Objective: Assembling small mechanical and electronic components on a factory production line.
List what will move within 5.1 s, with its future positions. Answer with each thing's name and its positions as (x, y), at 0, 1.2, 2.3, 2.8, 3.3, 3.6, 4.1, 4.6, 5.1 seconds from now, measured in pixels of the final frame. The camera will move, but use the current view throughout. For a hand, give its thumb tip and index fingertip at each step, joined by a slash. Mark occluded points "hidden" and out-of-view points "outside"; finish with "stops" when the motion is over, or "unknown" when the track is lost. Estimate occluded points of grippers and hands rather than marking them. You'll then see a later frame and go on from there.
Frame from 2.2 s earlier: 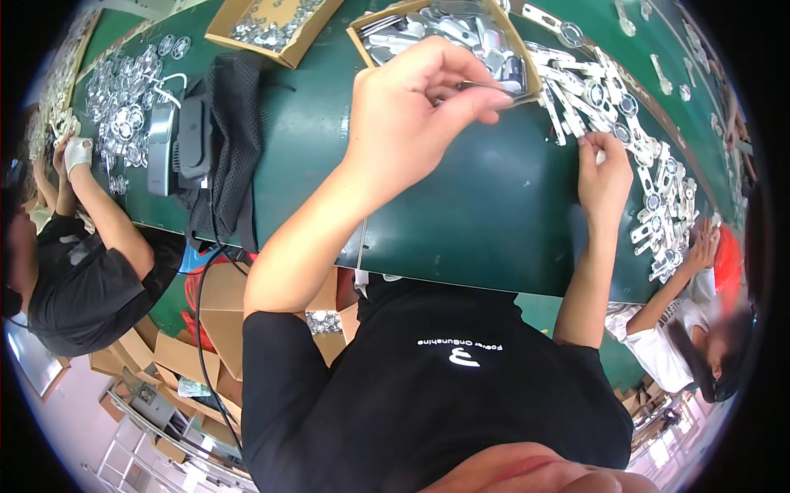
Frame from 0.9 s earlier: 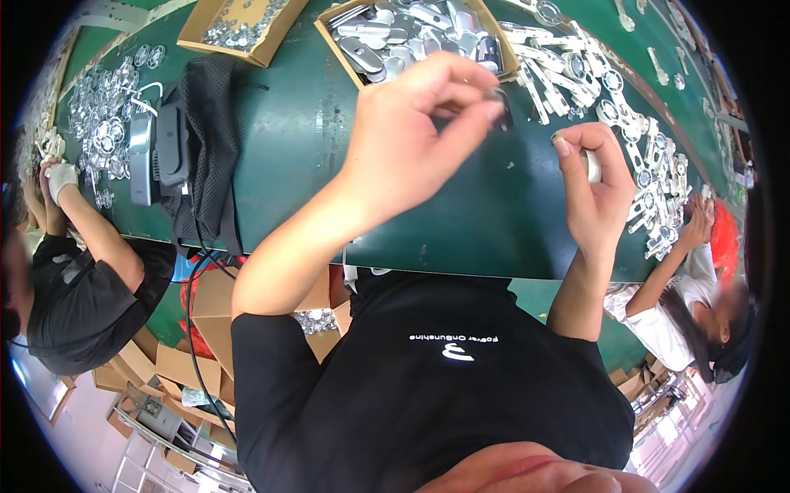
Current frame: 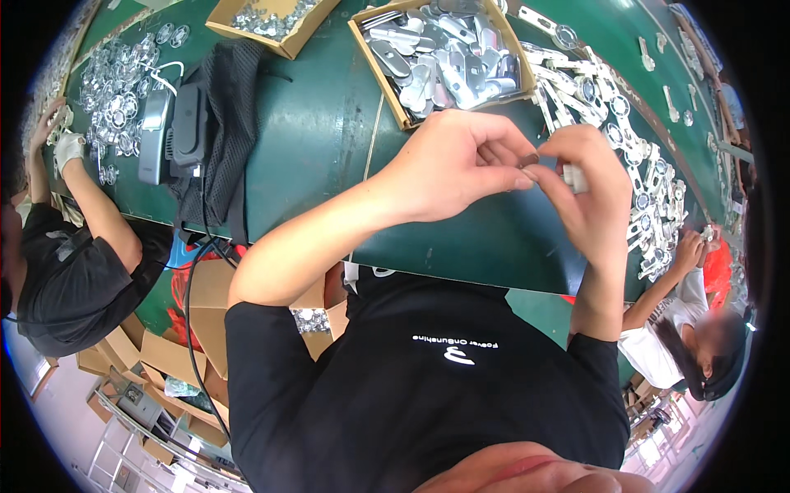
silver oblong cover plate: (528, 161) (514, 164) (509, 162) (507, 170) hidden hidden hidden hidden hidden
white plastic mini fan housing: (574, 177) (590, 172) (523, 145) (533, 165) hidden hidden hidden hidden hidden
silver oblong cover plate: hidden hidden hidden hidden hidden hidden (418, 91) (513, 118) (507, 186)
left hand: (522, 183)/(528, 161) (522, 143)/(530, 152) (514, 172)/(515, 167) (511, 188)/(516, 169) (425, 69)/(414, 45) (416, 91)/(407, 61) (430, 100)/(424, 79) (498, 132)/(500, 116) (509, 171)/(520, 167)
right hand: (538, 171)/(550, 153) (598, 166)/(605, 129) (516, 156)/(519, 111) (522, 174)/(537, 133) (613, 31)/(631, 31) (611, 128)/(608, 124) (580, 139)/(583, 140) (581, 150)/(583, 146) (533, 196)/(529, 171)

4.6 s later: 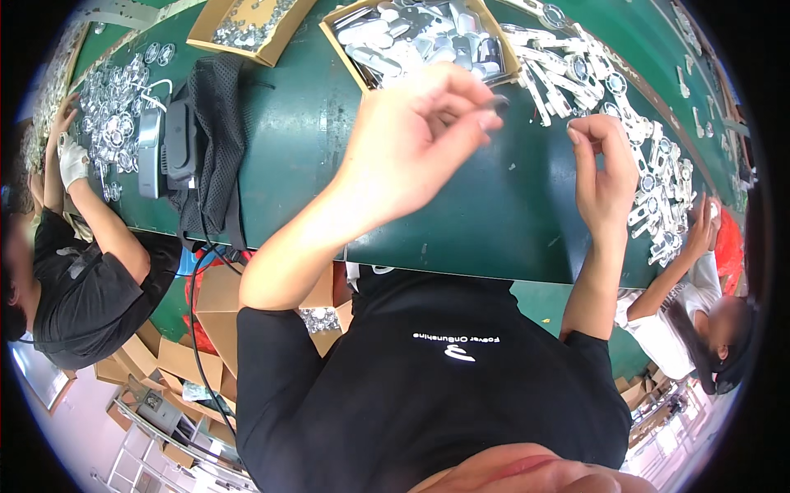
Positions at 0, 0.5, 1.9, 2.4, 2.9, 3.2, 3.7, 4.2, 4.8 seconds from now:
silver oblong cover plate: (494, 104) (495, 175) (499, 175) (492, 167) (490, 141) (490, 141) (496, 146) stops
white plastic mini fan housing: hidden hidden hidden hidden hidden hidden (581, 21) (514, 132) (509, 143)
left hand: (479, 120)/(481, 103) (496, 160)/(510, 154) (488, 180)/(489, 173) (485, 176)/(485, 168) (494, 145)/(499, 141) (495, 147)/(499, 142) (500, 119)/(510, 138) (491, 109)/(516, 143) (505, 132)/(515, 147)
right hand: (574, 131)/(576, 126) (524, 183)/(516, 157) (598, 5)/outside (573, 13)/outside (597, 28)/(590, 14) (580, 21)/(586, 15) (586, 34)/(577, 1) (548, 129)/(509, 95) (538, 138)/(503, 104)

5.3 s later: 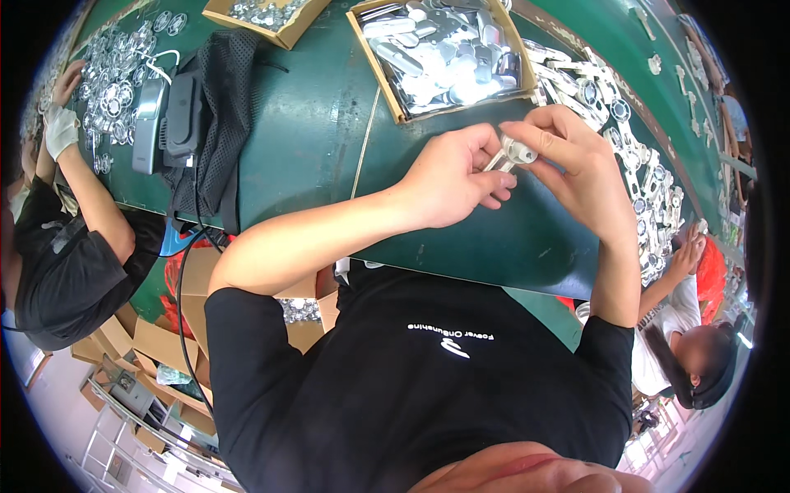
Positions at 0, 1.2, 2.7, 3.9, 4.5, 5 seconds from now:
left hand: (507, 175)/(503, 168) (504, 182)/(520, 162) (451, 100)/(447, 47) (433, 42)/(435, 19) (421, 22)/(431, 17) (499, 39)/(497, 21)
right hand: (538, 165)/(511, 128) (544, 176)/(530, 142) (559, 165)/(559, 159) (585, 167)/(586, 166) (586, 164)/(587, 165) (603, 169)/(603, 166)

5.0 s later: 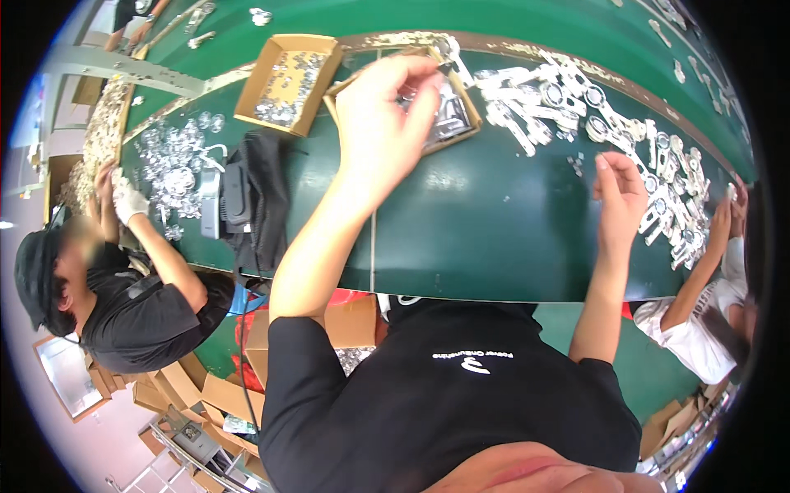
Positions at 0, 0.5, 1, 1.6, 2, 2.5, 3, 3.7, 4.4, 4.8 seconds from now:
silver oblong cover plate: (413, 89) (514, 150) (511, 177) (503, 180) (508, 179) (507, 180) (507, 173) hidden hidden hidden
white plastic mini fan housing: (607, 133) (607, 133) (607, 133) (628, 133) (537, 160) (516, 162) (512, 157) (521, 159) (512, 152) (560, 79)
left hand: (438, 85)/(433, 70) (505, 167)/(508, 143) (510, 174)/(512, 164) (505, 171)/(510, 169) (503, 161)/(519, 169) (500, 161)/(522, 169) (518, 189)/(526, 178) (519, 196)/(521, 178) (514, 179)/(517, 165) (525, 170)/(518, 159)
right hand: (595, 159)/(596, 156) (520, 161)/(522, 156) (528, 186)/(526, 170) (631, 134)/(636, 103) (549, 153)/(543, 119) (526, 154)/(516, 125) (519, 156)/(509, 127) (526, 166)/(526, 128) (518, 162)/(517, 127) (567, 87)/(571, 62)

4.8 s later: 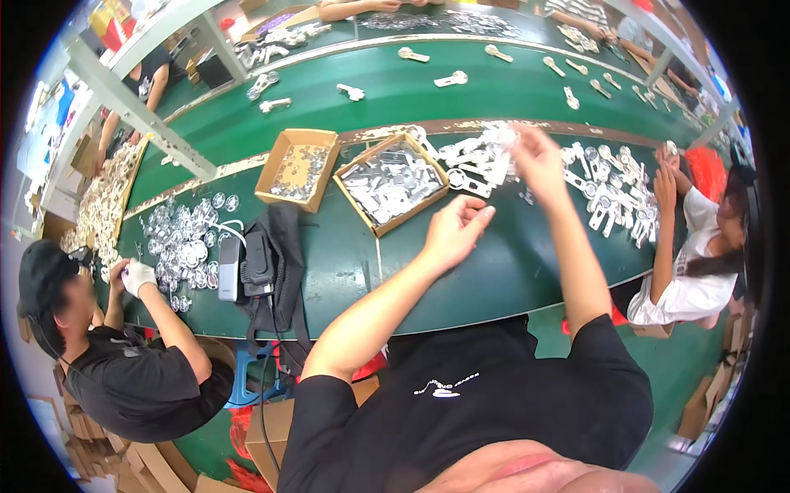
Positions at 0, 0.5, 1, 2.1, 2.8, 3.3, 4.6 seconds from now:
white plastic mini fan housing: (452, 79) (461, 81) (493, 83) (543, 183) (569, 185) (562, 190) (516, 194)
left hand: (490, 213)/(484, 209) (497, 234)/(493, 234) (494, 229)/(493, 224) (373, 157)/(371, 152) (484, 219)/(488, 200) (489, 218)/(488, 204) (492, 220)/(490, 205)
right hand: (507, 143)/(506, 124) (476, 80)/(466, 65) (481, 96)/(482, 93) (530, 195)/(529, 190) (556, 199)/(554, 195) (554, 207)/(549, 200) (492, 208)/(498, 207)

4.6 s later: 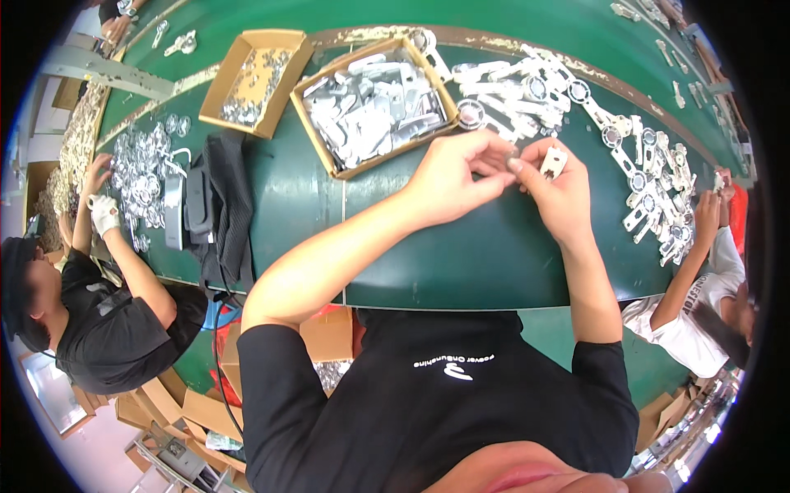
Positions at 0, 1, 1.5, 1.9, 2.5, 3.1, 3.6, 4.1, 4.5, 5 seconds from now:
white plastic mini fan housing: (553, 164) (568, 149) (555, 163) (536, 185) (527, 180) (523, 177) (529, 164) (541, 164) (571, 25) hidden
silver oblong cover plate: (509, 160) (494, 187) (511, 180) (517, 191) (516, 192) (510, 186) (510, 173) (528, 176) hidden hidden
left hand: (509, 179)/(511, 158) (500, 181)/(503, 181) (505, 170)/(524, 174) (504, 189)/(529, 183) (510, 201)/(532, 192) (519, 195)/(512, 192) (517, 191)/(515, 167) (524, 196)/(512, 153) (529, 198)/(516, 166) (524, 188)/(517, 177)
right hand: (513, 162)/(521, 163) (582, 153)/(557, 130) (571, 161)/(564, 127) (545, 184)/(543, 143) (531, 175)/(531, 138) (520, 189)/(527, 157) (526, 172)/(544, 139) (543, 166)/(550, 134) (570, 22)/(587, 14) outside

